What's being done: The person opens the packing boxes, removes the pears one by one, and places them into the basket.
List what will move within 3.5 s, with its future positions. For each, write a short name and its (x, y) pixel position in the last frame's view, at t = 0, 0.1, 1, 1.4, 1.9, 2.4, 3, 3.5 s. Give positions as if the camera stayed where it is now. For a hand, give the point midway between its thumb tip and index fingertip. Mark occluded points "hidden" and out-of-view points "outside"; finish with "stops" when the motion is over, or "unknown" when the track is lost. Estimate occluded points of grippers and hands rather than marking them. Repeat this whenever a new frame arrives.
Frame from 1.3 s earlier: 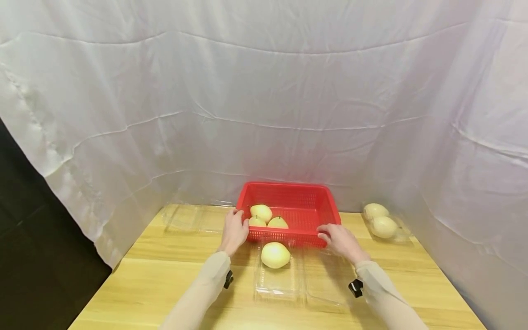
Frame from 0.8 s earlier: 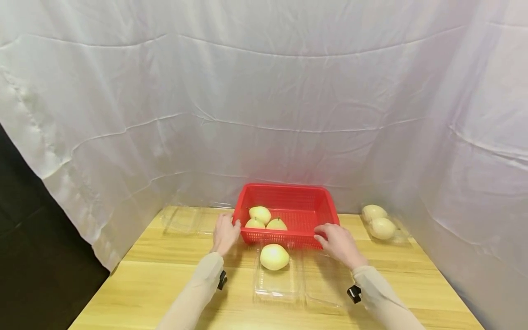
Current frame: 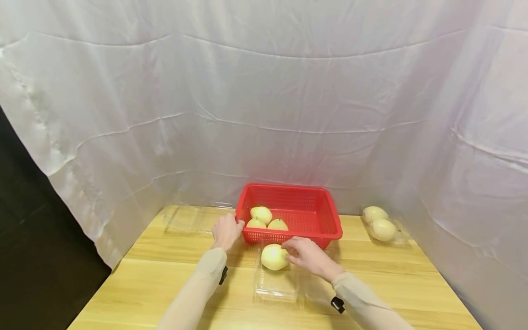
right hand: (285, 252) (281, 253) (274, 256) (273, 257) (272, 258) (273, 266) (275, 260) (280, 252)

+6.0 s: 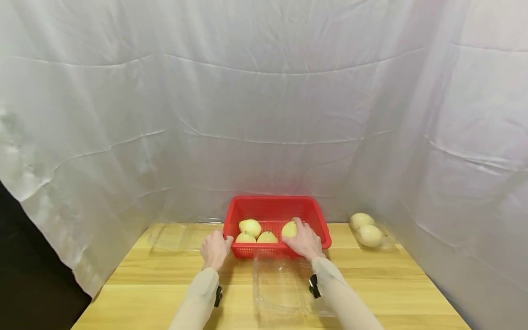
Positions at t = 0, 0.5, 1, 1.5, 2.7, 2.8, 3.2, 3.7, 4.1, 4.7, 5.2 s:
left hand: (228, 239) (228, 239) (228, 239) (228, 239) (228, 239) (228, 239) (228, 238) (228, 238) (229, 237) (246, 245) (265, 264)
right hand: (289, 228) (289, 230) (288, 232) (287, 235) (293, 233) (294, 235) (303, 240) (309, 247) stops

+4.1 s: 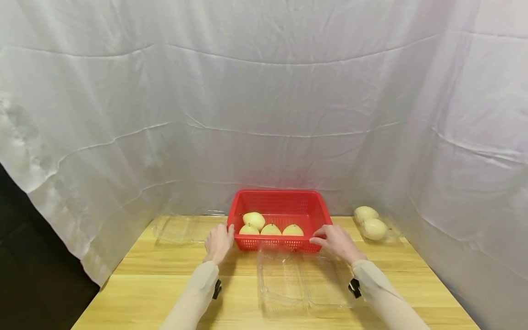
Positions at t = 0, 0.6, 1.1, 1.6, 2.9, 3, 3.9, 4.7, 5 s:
clear plastic clamshell box: (303, 278) (303, 278) (303, 278) (285, 282) (204, 274) (198, 273) (173, 267) stops
left hand: (233, 230) (249, 238) (268, 257) (248, 268) (171, 249) (164, 249) (138, 250) (155, 245) (184, 242)

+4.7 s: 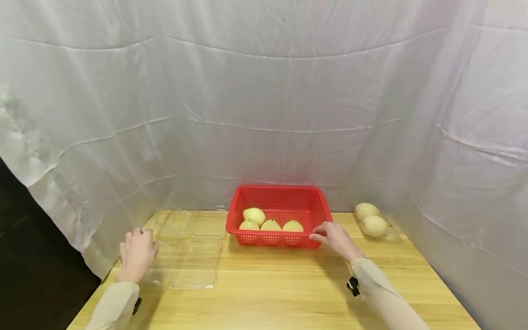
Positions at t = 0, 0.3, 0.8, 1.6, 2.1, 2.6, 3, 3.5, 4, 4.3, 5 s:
clear plastic box with two pears: (375, 223) (375, 223) (375, 223) (375, 223) (375, 223) (374, 222) (376, 224) (375, 224) (370, 227) (370, 230) (366, 240)
left hand: (156, 240) (184, 237) (226, 237) (237, 229) stops
right hand: (312, 237) (312, 237) (313, 235) (345, 225) (366, 224) (364, 229) (368, 225) (365, 224) (365, 230) (363, 230) (362, 237)

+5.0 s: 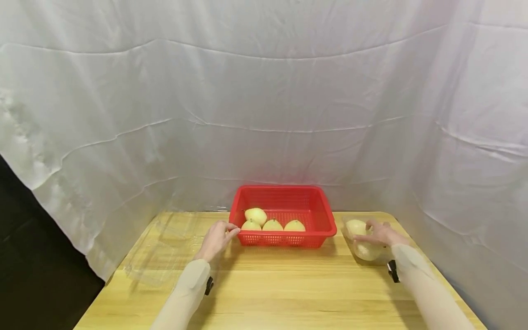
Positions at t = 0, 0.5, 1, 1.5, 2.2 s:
clear plastic box with two pears: (368, 238) (364, 248) (361, 256) (354, 266) (329, 273)
right hand: (363, 235) (357, 235) (354, 243) (348, 252) (322, 256)

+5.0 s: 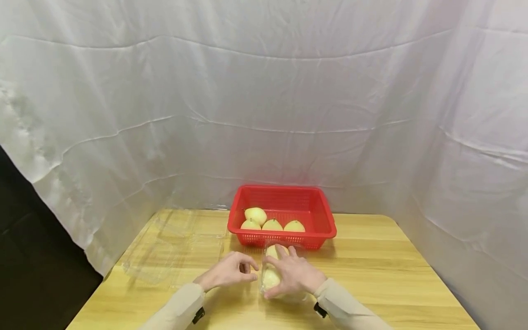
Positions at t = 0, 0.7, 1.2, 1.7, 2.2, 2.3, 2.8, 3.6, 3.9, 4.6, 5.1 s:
clear plastic box with two pears: (285, 270) (284, 270) (282, 270) (279, 271) (278, 271) (278, 271) (275, 273) (272, 273) (275, 273) (282, 274) (288, 275)
left hand: (259, 275) (262, 285) (261, 286) (260, 256) (262, 248) (262, 248) (261, 246) (254, 255) stops
right hand: (264, 277) (263, 278) (262, 276) (260, 277) (259, 280) (259, 280) (257, 281) (269, 274) (285, 261) (308, 253) (320, 252)

